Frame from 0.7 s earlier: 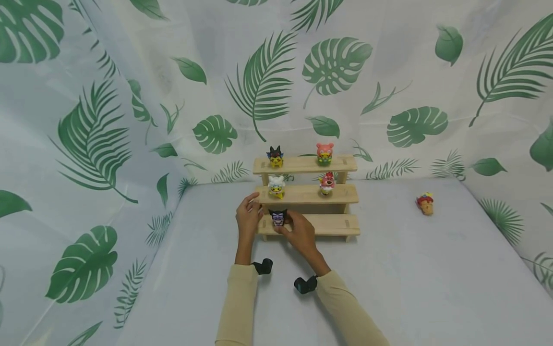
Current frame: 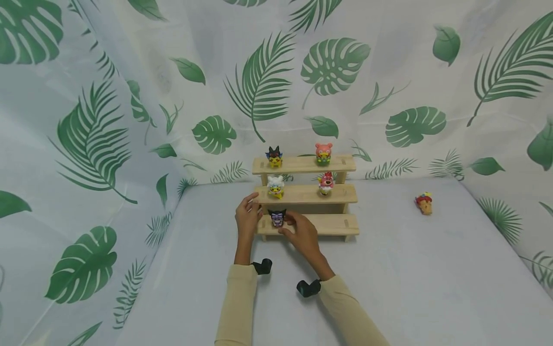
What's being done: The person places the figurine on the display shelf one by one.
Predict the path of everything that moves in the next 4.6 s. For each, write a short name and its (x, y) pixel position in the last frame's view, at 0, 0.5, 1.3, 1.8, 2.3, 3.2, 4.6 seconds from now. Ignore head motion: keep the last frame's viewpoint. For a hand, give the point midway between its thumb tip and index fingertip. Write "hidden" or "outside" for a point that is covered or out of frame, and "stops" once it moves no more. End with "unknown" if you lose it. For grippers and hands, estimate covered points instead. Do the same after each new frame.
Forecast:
right hand: (290, 222) (312, 220) (416, 222) (438, 218) (438, 209) (435, 203) (434, 203)

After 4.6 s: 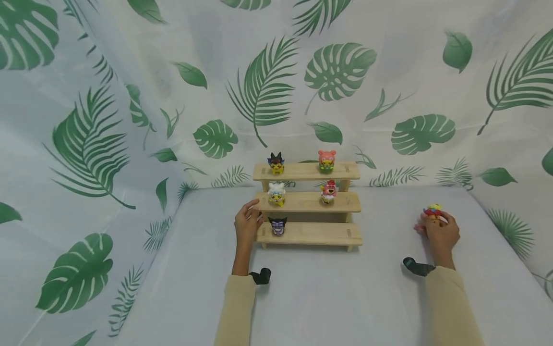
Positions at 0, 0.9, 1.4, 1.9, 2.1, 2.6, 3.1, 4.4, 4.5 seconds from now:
red and yellow alien figurine: (435, 213) (429, 225) (418, 219) (396, 222) (382, 222) (348, 224) (330, 224) stops
right hand: (442, 212) (427, 217) (414, 214) (394, 222) (382, 223) (352, 223) (336, 225) stops

